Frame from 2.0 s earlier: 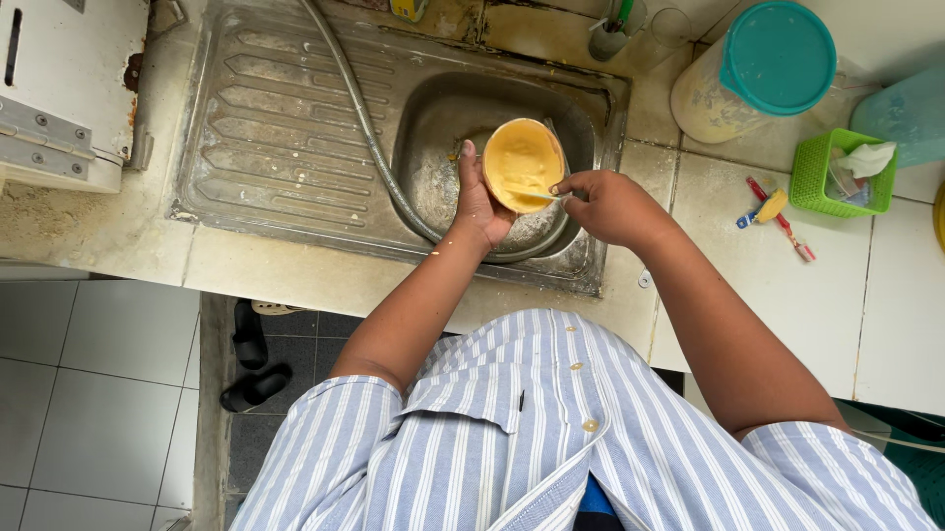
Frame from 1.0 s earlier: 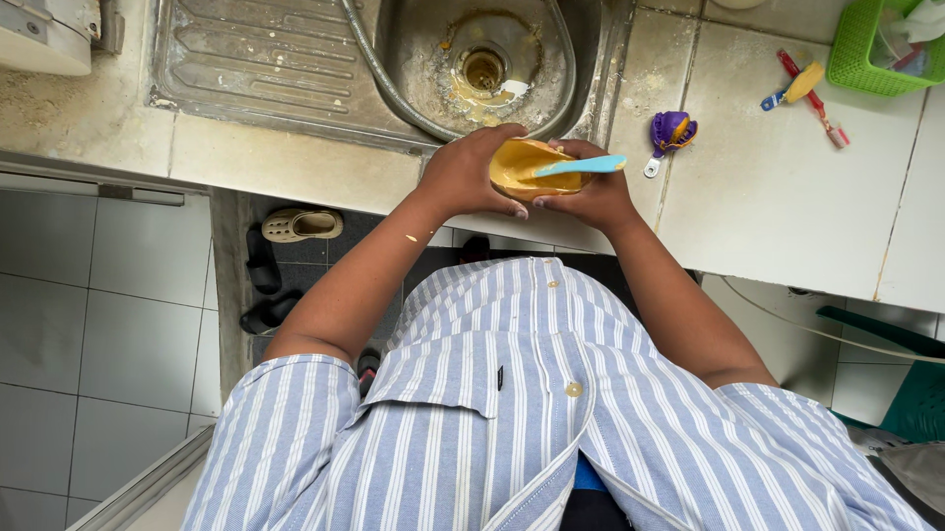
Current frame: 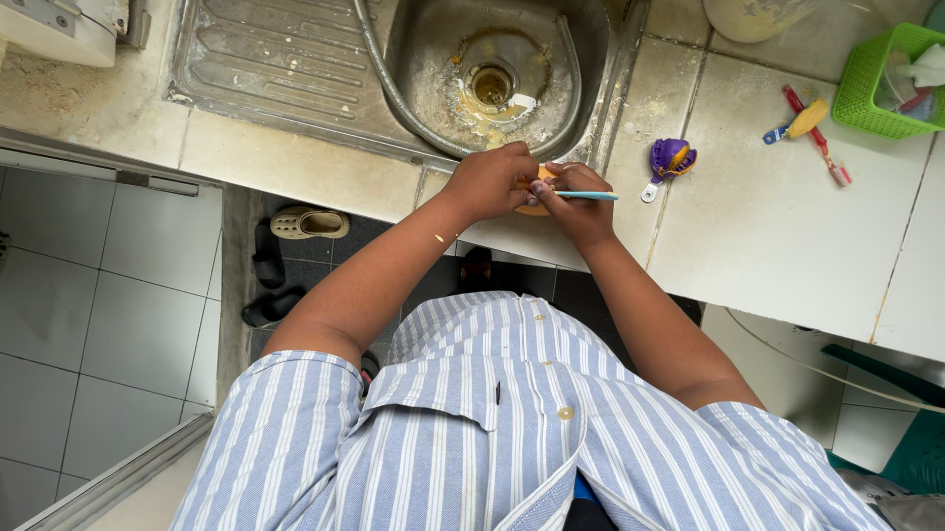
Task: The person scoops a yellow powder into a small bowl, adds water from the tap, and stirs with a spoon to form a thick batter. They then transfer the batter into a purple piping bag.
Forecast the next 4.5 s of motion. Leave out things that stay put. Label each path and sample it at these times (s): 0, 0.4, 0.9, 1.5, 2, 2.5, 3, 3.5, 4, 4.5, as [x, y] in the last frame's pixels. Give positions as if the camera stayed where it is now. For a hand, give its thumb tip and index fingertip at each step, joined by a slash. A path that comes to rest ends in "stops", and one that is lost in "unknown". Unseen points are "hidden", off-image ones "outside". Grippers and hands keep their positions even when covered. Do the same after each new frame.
yellow rubber mixing bowl: [539, 189] [540, 202] [536, 215] [539, 207] [538, 198] [544, 209] [543, 207] [542, 100] [571, 30] [527, 9]
light blue spatula: [582, 195] [578, 196] [578, 214] [593, 203] [581, 179] [594, 202] [584, 187] [642, 84] outside outside
left hand: [532, 202]/[527, 182] [536, 228]/[536, 168] [531, 237]/[536, 189] [533, 224]/[541, 178] [533, 222]/[538, 181] [534, 222]/[544, 179] [538, 230]/[544, 184] [490, 77]/[554, 87] outside [454, 3]/outside
right hand: [536, 186]/[550, 191] [536, 189]/[548, 192] [535, 206]/[544, 205] [557, 178]/[561, 188] [541, 185]/[552, 196] [561, 171]/[571, 187] [550, 185]/[560, 194] [601, 58]/[592, 78] outside outside/[614, 1]

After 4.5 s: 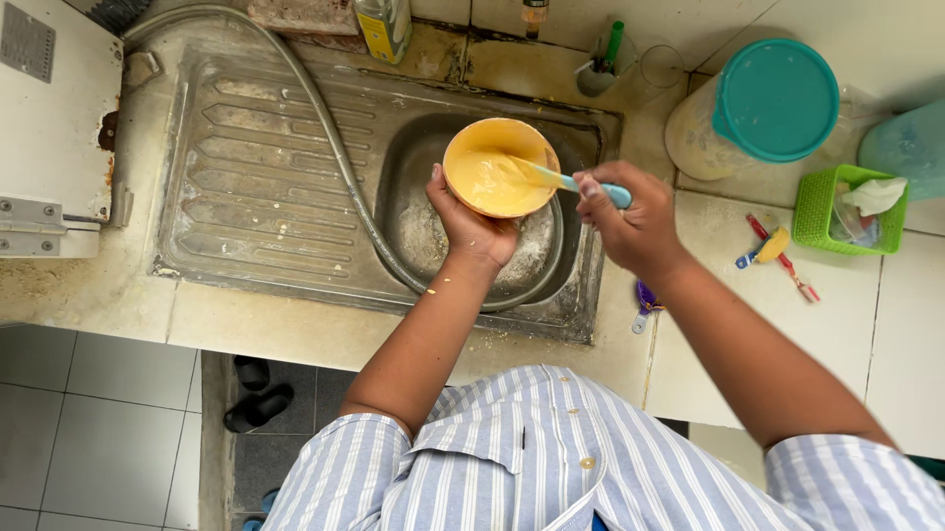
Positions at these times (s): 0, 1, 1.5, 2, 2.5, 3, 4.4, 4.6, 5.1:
yellow rubber mixing bowl: [501, 168] [431, 302] [434, 379] [492, 385] [571, 390] [525, 352] [694, 478] [789, 461] outside
light blue spatula: [561, 180] [626, 300] [650, 260] [562, 356] [610, 351] [543, 304] [660, 410] [741, 391] outside
purple dental impression tray: [647, 296] [647, 296] [647, 296] [647, 296] [647, 296] [647, 296] [682, 343] [830, 384] outside
left hand: [433, 170]/[479, 144] [379, 205]/[467, 183] [416, 254]/[480, 224] [447, 255]/[508, 237] [488, 268]/[545, 252] [431, 282]/[476, 266] [554, 418]/[570, 385] [621, 390]/[636, 378] [827, 391]/[822, 381]
right hand: [583, 186]/[580, 185] [682, 300]/[675, 288] [706, 220]/[697, 237] [577, 326]/[576, 312] [615, 328]/[628, 303] [681, 395]/[701, 374] [665, 345]/[659, 343] [779, 390]/[773, 389] outside

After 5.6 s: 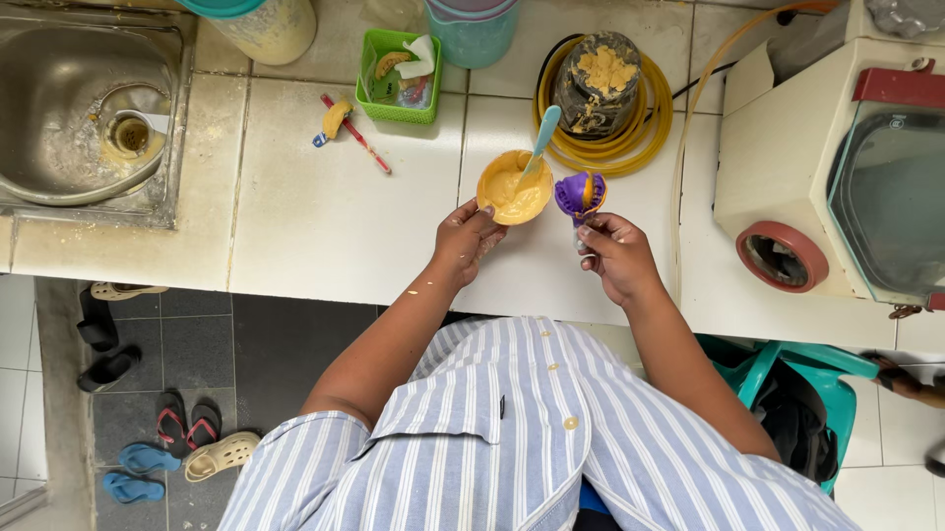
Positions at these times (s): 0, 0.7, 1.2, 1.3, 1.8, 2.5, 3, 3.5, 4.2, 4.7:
light blue spatula: [537, 148] [535, 141] [535, 141] [535, 141] [535, 141] [535, 141] [552, 157] [552, 181] [541, 185] [544, 183]
purple dental impression tray: [580, 195] [538, 166] [493, 170] [492, 164] [487, 167] [473, 177] [467, 184] [450, 180] [439, 183] [440, 189]
left hand: [487, 207]/[486, 197] [530, 214]/[529, 214] [495, 216]/[493, 215] [494, 213]/[494, 211] [490, 213]/[491, 211] [478, 220]/[477, 219] [471, 227]/[474, 225] [459, 224]/[461, 223] [449, 225]/[451, 225] [449, 229]/[451, 227]
right hand: [582, 227]/[582, 223] [556, 205]/[552, 207] [577, 129]/[587, 141] [586, 127]/[591, 139] [594, 124]/[591, 129] [590, 114]/[592, 131] [563, 150]/[566, 153] [571, 169]/[569, 171] [569, 197]/[565, 192] [556, 184]/[556, 181]

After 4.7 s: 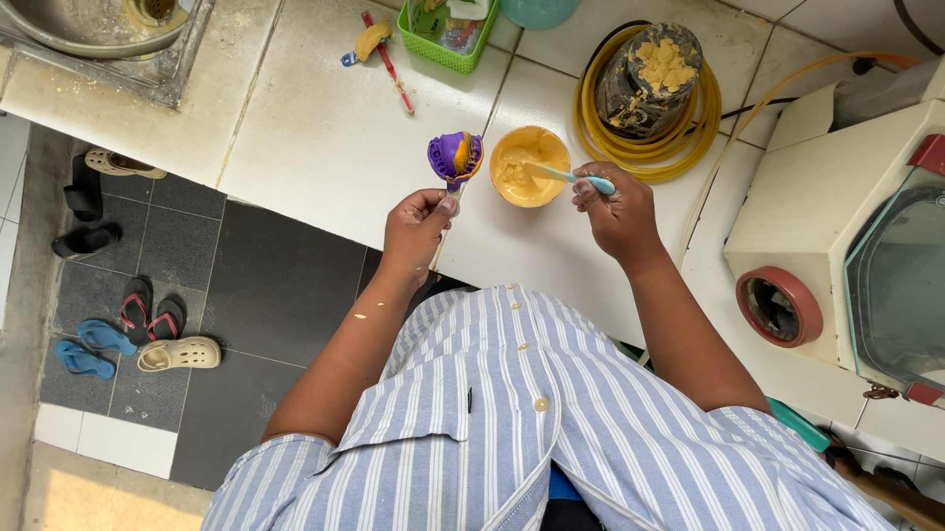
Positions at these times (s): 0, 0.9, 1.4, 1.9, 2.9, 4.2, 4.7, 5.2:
light blue spatula: [567, 177] [561, 186] [590, 180] [608, 179] [808, 70] [735, 22] [732, 20] [727, 5]
purple dental impression tray: [455, 156] [471, 157] [497, 154] [501, 135] [642, 71] [637, 57] stops
left hand: [453, 199]/[455, 199] [467, 203]/[469, 204] [487, 197]/[490, 195] [492, 179]/[493, 178] [616, 103]/[612, 109] stops
right hand: [573, 180]/[573, 177] [572, 194]/[572, 187] [605, 175]/[600, 173] [644, 176]/[633, 177] [866, 86]/[853, 84] [787, 16]/[786, 18] [784, 11]/[781, 12] outside

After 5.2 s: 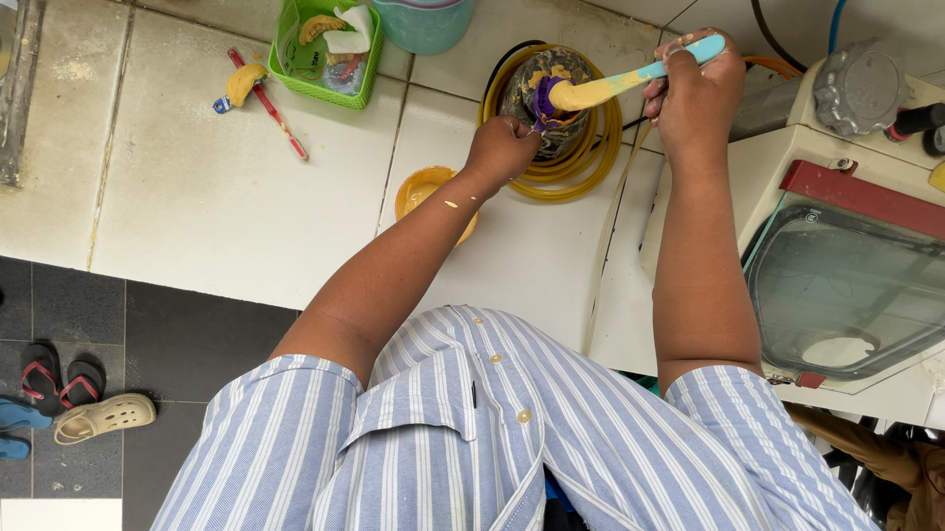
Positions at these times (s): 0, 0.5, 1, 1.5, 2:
light blue spatula: [638, 75] [636, 69] [630, 60] stops
right hand: [676, 49]/[673, 51] [673, 35]/[670, 44] [663, 27]/[656, 32] [659, 28]/[648, 30] [662, 33]/[645, 38]

